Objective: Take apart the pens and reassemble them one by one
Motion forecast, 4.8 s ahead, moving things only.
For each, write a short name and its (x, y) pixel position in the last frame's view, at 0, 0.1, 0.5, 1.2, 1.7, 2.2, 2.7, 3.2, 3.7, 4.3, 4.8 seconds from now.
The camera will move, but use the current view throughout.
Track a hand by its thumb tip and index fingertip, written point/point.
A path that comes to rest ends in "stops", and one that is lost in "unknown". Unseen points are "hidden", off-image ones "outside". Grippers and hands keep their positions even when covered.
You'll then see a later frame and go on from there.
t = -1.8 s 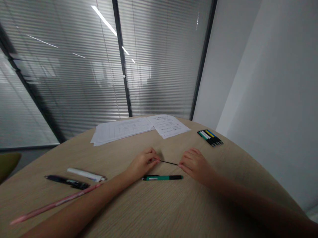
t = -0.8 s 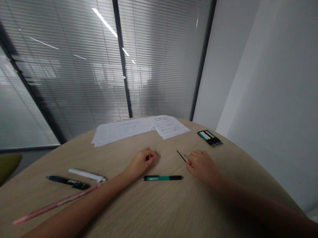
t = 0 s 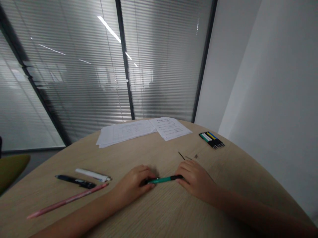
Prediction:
green pen barrel: (160, 180) (158, 180) (161, 177) (157, 164) (154, 159) (157, 161) (158, 164) (160, 183) (156, 174) (152, 177) (153, 177)
black pen grip sleeve: (175, 177) (175, 178) (180, 171) (189, 151) (182, 164) (181, 160) (178, 164) stops
left hand: (153, 185)/(156, 182) (151, 184)/(153, 183) (150, 183)/(148, 183) (147, 172)/(143, 173) (146, 167)/(142, 168) (147, 168)/(144, 168) (144, 169)/(145, 167) (145, 178)/(151, 180) (140, 170)/(143, 167) (141, 175)/(141, 174) (138, 180)/(147, 179)
right hand: (177, 179)/(177, 179) (176, 180)/(176, 180) (180, 171)/(180, 172) (191, 153)/(189, 153) (184, 166)/(180, 162) (181, 162)/(180, 161) (182, 157)/(175, 158) (171, 176)/(167, 192) (174, 181)/(168, 189) (180, 182)/(171, 185) (179, 177)/(175, 180)

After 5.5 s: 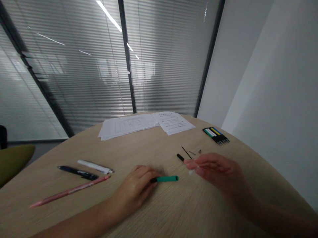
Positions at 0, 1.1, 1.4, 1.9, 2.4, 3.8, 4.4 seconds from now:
green pen barrel: (164, 179) (168, 190) (169, 189) (171, 187) (155, 159) (148, 155) (152, 159)
thin black ink refill: (187, 153) (187, 153) (187, 153) (187, 153) (186, 152) (181, 160) (180, 162)
left hand: (154, 183)/(161, 181) (157, 187)/(165, 187) (158, 186)/(165, 185) (157, 187)/(165, 185) (152, 174)/(156, 173) (134, 155)/(138, 154) (138, 159)/(141, 158)
right hand: (193, 171)/(193, 167) (195, 201)/(185, 202) (193, 202)/(183, 201) (189, 192)/(181, 190) (190, 155)/(185, 153) (195, 160)/(194, 164) (191, 162)/(191, 167)

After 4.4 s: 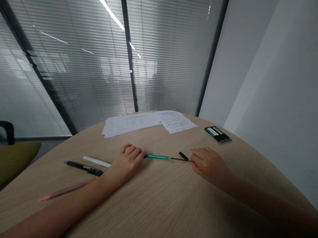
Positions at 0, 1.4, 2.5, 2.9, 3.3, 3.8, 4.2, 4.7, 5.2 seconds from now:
green pen barrel: (155, 157) (153, 153) (148, 157) (151, 162) (149, 164) (151, 167) (152, 169) (154, 170) (154, 165)
thin black ink refill: (182, 159) (184, 156) (191, 152) stops
small white plastic pen insert: hidden hidden hidden hidden hidden hidden (165, 192) (169, 192) (173, 188)
left hand: (141, 156)/(144, 156) (143, 151)/(142, 150) (143, 149)/(142, 147) (145, 153)/(146, 152) (144, 152)/(147, 152) (145, 153)/(149, 152) (146, 150)/(149, 152) (149, 152)/(150, 154) (145, 149)/(146, 152)
right hand: (193, 160)/(193, 165) (194, 156)/(190, 157) (186, 167)/(184, 167) (182, 174)/(180, 174) (182, 176)/(179, 175) (182, 176)/(179, 175) (179, 183)/(177, 182) (173, 193)/(169, 193) (175, 197)/(175, 201)

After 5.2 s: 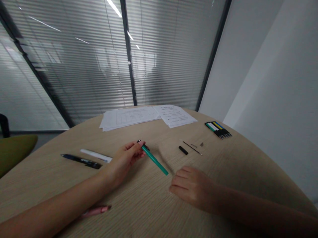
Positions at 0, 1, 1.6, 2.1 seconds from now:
green pen barrel: (153, 159) (161, 159) (168, 160) (174, 164)
small white plastic pen insert: (172, 181) (183, 170) hidden hidden
left hand: (144, 143)/(145, 145) (145, 150)/(148, 151) (153, 154)/(153, 157) (163, 178)/(165, 184)
right hand: (174, 190)/(174, 193) (192, 178)/(188, 179) (193, 169)/(189, 169) (197, 146)/(190, 144)

